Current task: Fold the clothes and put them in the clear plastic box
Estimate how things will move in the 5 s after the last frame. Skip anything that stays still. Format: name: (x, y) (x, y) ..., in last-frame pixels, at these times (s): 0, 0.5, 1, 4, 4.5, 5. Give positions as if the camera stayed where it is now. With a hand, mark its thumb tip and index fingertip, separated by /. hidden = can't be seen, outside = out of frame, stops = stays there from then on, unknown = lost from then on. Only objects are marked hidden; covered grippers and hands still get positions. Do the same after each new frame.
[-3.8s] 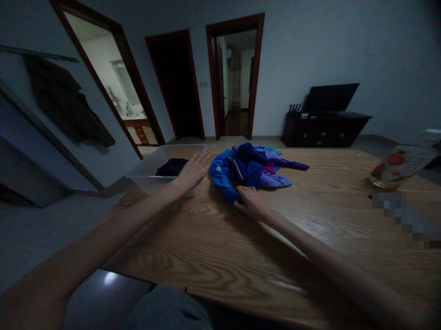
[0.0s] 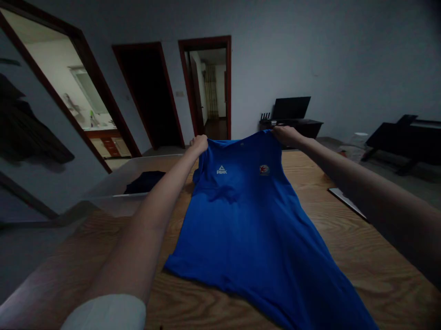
bright blue printed T-shirt: (248, 225) (244, 210) (248, 210) (248, 246) (255, 246) (253, 248)
left hand: (206, 142)/(207, 142) (211, 141)/(209, 142) (219, 207)/(222, 195) (200, 175)/(195, 176) (204, 169)/(200, 172) (216, 171)/(214, 168)

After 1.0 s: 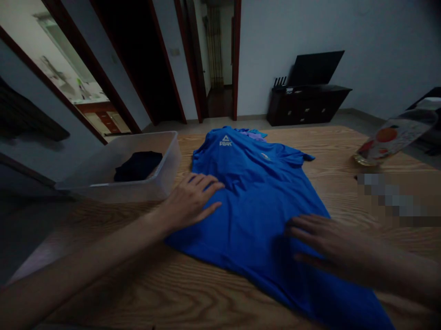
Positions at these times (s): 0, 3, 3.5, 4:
bright blue printed T-shirt: (255, 204) (251, 235) (259, 237) (257, 245)
left hand: (218, 199)/(223, 184) (197, 156)/(191, 158) (202, 149)/(197, 152) (216, 153)/(213, 149)

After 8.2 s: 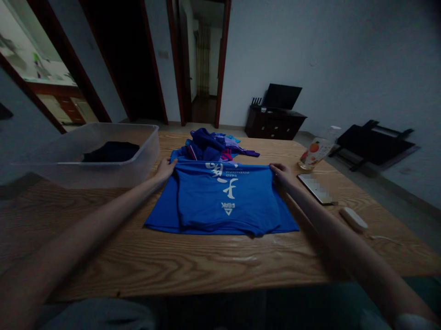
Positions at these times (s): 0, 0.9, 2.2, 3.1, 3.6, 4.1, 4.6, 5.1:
bright blue printed T-shirt: (224, 197) (226, 198) (245, 205) (230, 210) (230, 216) (241, 218) (195, 224) (191, 218)
right hand: (270, 165)/(269, 165) (265, 167)/(264, 168) (307, 152)/(304, 154) (308, 222)/(301, 218) (290, 207)/(292, 197) (291, 189)/(286, 186) (181, 203)/(173, 188) (205, 242)/(200, 233)

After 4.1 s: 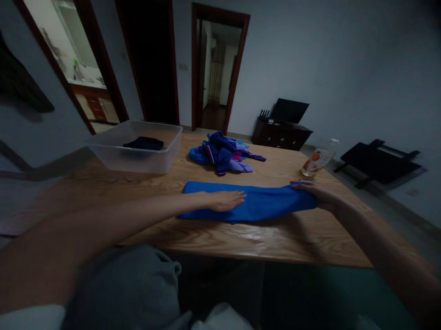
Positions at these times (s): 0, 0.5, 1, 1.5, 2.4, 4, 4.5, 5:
bright blue printed T-shirt: (249, 204) (214, 203) (211, 199) (215, 201) (206, 200) hidden (161, 134) (161, 134)
left hand: (242, 199)/(247, 196) (207, 168)/(211, 178) (202, 182)/(202, 173) (203, 193)/(204, 186) (201, 193)/(197, 182) unknown
right hand: (292, 185)/(288, 184) (204, 185)/(199, 173) (221, 216)/(217, 210) (235, 191)/(239, 192) (186, 249)/(179, 235) unknown

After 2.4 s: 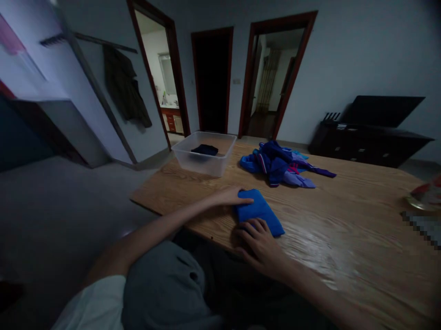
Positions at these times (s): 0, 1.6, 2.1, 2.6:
bright blue printed T-shirt: (259, 211) hidden (223, 144) (223, 144)

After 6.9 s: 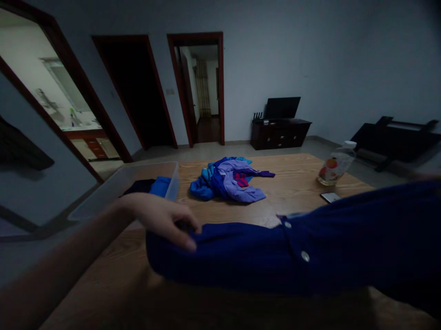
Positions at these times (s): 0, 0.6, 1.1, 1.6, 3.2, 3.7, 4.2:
navy polo shirt with striped trim: (296, 257) (258, 199) (251, 205) (245, 204) (241, 233) (242, 237) (251, 257)
left hand: (189, 262)/(191, 251) (206, 155)/(209, 147) (197, 237)/(198, 227) (186, 215)/(190, 217) (170, 315)/(170, 296) outside (186, 256)/(188, 239)

